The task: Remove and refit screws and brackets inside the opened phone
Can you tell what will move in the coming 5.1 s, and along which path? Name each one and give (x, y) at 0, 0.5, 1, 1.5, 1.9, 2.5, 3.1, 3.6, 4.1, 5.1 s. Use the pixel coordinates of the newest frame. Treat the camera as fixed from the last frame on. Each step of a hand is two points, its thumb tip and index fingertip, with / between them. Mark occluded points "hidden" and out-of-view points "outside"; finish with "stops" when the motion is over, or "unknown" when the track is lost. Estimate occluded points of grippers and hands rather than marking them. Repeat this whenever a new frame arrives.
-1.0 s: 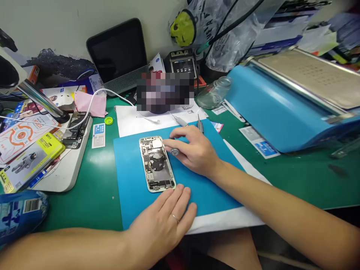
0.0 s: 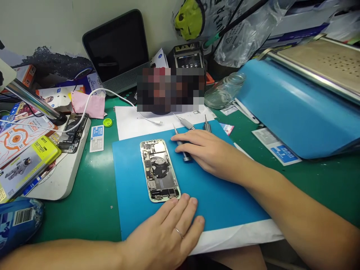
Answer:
silver precision screwdriver: (182, 148) (193, 144) (195, 142) (174, 153) (174, 153) (185, 140) (198, 141) (200, 143) (177, 159) (177, 159)
silver precision screwdriver with ringed grip: (187, 124) (187, 124) (187, 124) (189, 131) (179, 137) (190, 127) (199, 128) (203, 129) (205, 126) (214, 130)
dark grey precision screwdriver: (207, 126) hidden hidden hidden hidden hidden (213, 131) (214, 140) hidden hidden
left hand: (187, 242)/(202, 218) (183, 239)/(202, 218) (184, 240)/(203, 218) (185, 237)/(202, 216) (186, 238)/(203, 217) (185, 237)/(202, 216) (186, 239)/(204, 218) (181, 237)/(203, 217) stops
right hand: (190, 148)/(178, 152) (195, 136)/(185, 137) (194, 133)/(191, 128) (189, 138)/(185, 135) (186, 149)/(185, 152) (188, 138)/(183, 137) (201, 128)/(191, 121) (199, 129)/(198, 121) (204, 130)/(193, 128) (205, 130)/(199, 123)

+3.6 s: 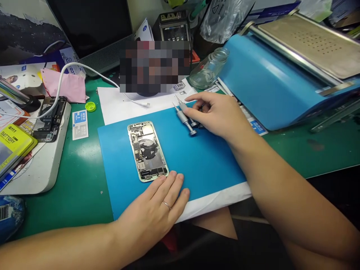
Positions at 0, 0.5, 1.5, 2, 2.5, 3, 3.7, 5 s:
silver precision screwdriver: (184, 120) (162, 136) (162, 136) (162, 136) (162, 136) (162, 136) (203, 156) (191, 107)
silver precision screwdriver with ringed grip: (187, 110) (188, 107) (198, 107) (201, 102) (220, 112) (186, 138) (196, 130) (199, 107)
dark grey precision screwdriver: (197, 120) hidden hidden hidden (191, 107) (191, 107) (191, 107) (197, 104)
right hand: (183, 110)/(182, 102) (188, 110)/(177, 109) (188, 108)/(183, 101) (191, 105)/(187, 96) (206, 110)/(191, 110) (181, 127)/(166, 132) (185, 123)/(193, 128) (185, 110)/(191, 108)

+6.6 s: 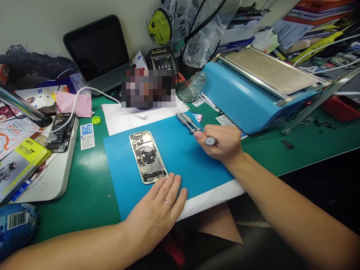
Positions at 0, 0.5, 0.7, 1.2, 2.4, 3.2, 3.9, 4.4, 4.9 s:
silver precision screwdriver with ringed grip: (207, 140) (218, 142) (231, 138) (200, 151) (186, 155) (177, 159) stops
left hand: (172, 211)/(185, 190) (172, 210)/(186, 190) (172, 210)/(186, 190) (176, 208)/(186, 189) (178, 209)/(187, 189) (178, 207)/(186, 188) (178, 208)/(187, 188) (181, 225)/(187, 188) (193, 225)/(175, 181)
right hand: (190, 137)/(190, 130) (205, 137)/(204, 140) (226, 142)/(211, 136) (185, 151)/(185, 142) (174, 156)/(184, 140) (167, 162)/(168, 149) (168, 162)/(170, 147) (168, 161)/(170, 145) (168, 161)/(171, 144)

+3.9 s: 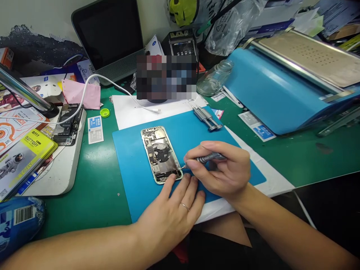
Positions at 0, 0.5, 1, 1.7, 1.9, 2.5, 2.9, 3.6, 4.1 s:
silver precision screwdriver with ringed grip: (204, 158) (203, 158) (203, 157) (203, 157) (204, 158) (202, 158) (202, 159) (198, 165) (205, 163)
left hand: (194, 211)/(204, 190) (195, 229)/(204, 190) (212, 231)/(191, 182) (200, 221)/(184, 175) (200, 222)/(184, 176) (200, 221)/(184, 176) (201, 221)/(184, 178) (200, 221)/(184, 179) (202, 224)/(185, 181)
right hand: (187, 161)/(197, 144) (186, 160)/(198, 142) (186, 160)/(199, 140) (186, 160)/(201, 142) (186, 160)/(199, 141) (186, 160)/(197, 142) (186, 162)/(197, 144) (186, 168)/(200, 153) (188, 164)/(209, 148)

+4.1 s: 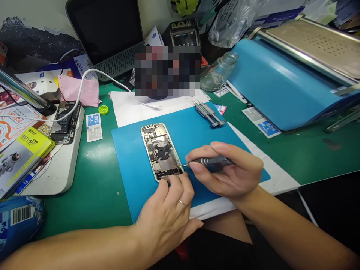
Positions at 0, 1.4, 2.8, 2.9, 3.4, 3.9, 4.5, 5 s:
silver precision screwdriver with ringed grip: (207, 161) (207, 153) (202, 154) (202, 153) (201, 154) stops
right hand: (189, 162)/(212, 145) (190, 155)/(215, 134) (186, 156)/(206, 138) (186, 156)/(206, 137) (185, 156)/(205, 138) (184, 158)/(201, 142) (186, 157)/(202, 140) (187, 158)/(203, 141)

